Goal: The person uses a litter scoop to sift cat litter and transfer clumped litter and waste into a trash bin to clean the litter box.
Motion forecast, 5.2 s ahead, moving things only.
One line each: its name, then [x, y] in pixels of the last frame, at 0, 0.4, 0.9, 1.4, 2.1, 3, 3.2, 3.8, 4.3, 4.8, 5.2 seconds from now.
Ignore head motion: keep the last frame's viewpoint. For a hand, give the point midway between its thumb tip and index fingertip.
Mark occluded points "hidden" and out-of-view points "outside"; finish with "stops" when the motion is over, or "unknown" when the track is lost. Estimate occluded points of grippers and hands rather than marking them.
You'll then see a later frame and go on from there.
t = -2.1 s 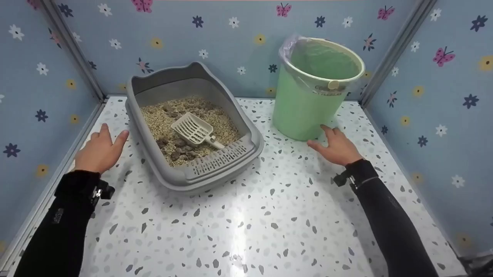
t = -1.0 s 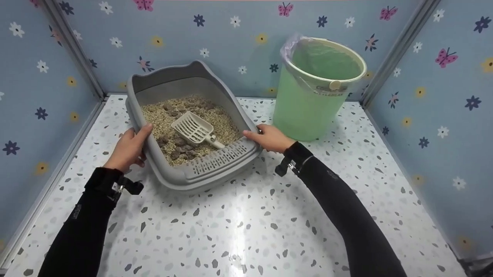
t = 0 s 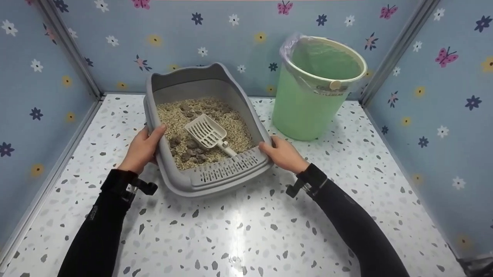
gray plastic litter box: [206, 131] [213, 134] [218, 138] stops
beige slotted litter scoop: [209, 133] [209, 133] [209, 133] [209, 133] [209, 133] [219, 137] [218, 137] [218, 134] [216, 129] [226, 128] [248, 132]
left hand: [155, 121] [162, 123] [165, 128] [166, 128] stops
right hand: [257, 140] [263, 141] [269, 146] [271, 146] [241, 144] [237, 155] [238, 155] [239, 150] [234, 138] [242, 128] [257, 129]

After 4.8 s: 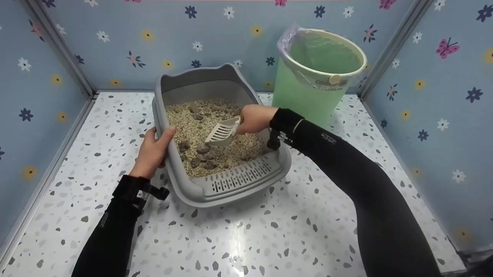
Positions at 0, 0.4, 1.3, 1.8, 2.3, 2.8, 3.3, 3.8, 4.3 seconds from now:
beige slotted litter scoop: [224, 132] [245, 137] [240, 135] [224, 126] [219, 118] [218, 116] [215, 113] [212, 108] [215, 102]
right hand: [240, 125] [256, 126] [250, 118] [236, 126] [232, 126] [229, 125] [226, 125] [220, 121] [222, 119]

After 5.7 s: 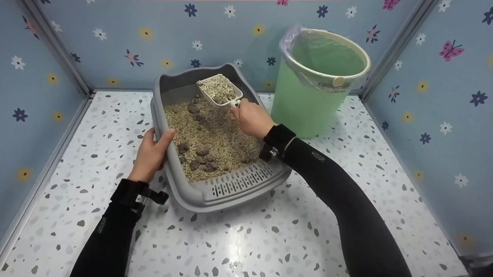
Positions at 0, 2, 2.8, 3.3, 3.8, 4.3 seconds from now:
beige slotted litter scoop: [221, 92] [227, 113] [231, 109] [233, 110] stops
right hand: [231, 107] [241, 127] [244, 126] [246, 130] stops

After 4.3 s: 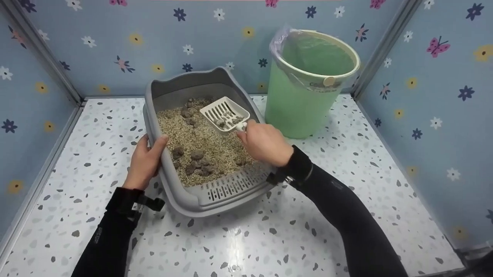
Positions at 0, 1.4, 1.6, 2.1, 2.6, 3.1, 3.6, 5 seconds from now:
beige slotted litter scoop: [226, 115] [269, 68] [292, 49] [314, 54] [311, 56] [313, 53] [281, 49] hidden
right hand: [240, 134] [281, 85] [299, 70] [324, 65] [329, 67] [331, 63] [299, 59] [231, 109]

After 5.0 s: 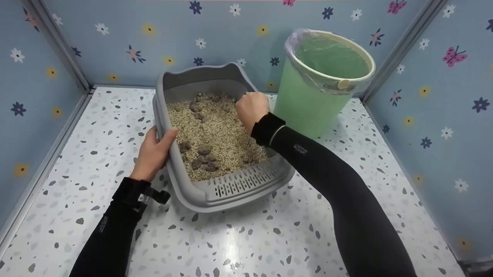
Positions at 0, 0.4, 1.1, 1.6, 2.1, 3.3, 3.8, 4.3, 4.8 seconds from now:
beige slotted litter scoop: hidden [231, 90] [204, 107] [209, 125] [217, 120] [221, 125] [204, 135] [200, 136] [200, 137]
right hand: [242, 106] [234, 103] [215, 114] [223, 130] [233, 111] [229, 115] [215, 129] stops

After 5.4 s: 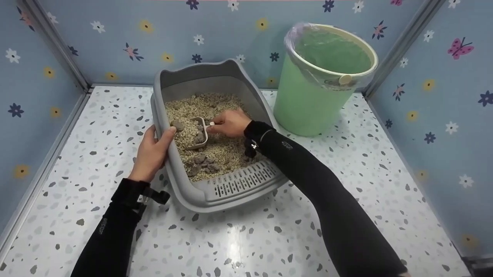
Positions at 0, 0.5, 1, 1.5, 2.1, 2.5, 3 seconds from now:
beige slotted litter scoop: [194, 132] [194, 127] [199, 118] [213, 103] [230, 113] [227, 118] [228, 117]
right hand: [210, 127] [215, 122] [220, 119] [230, 112] [250, 126] [247, 129] [244, 131]

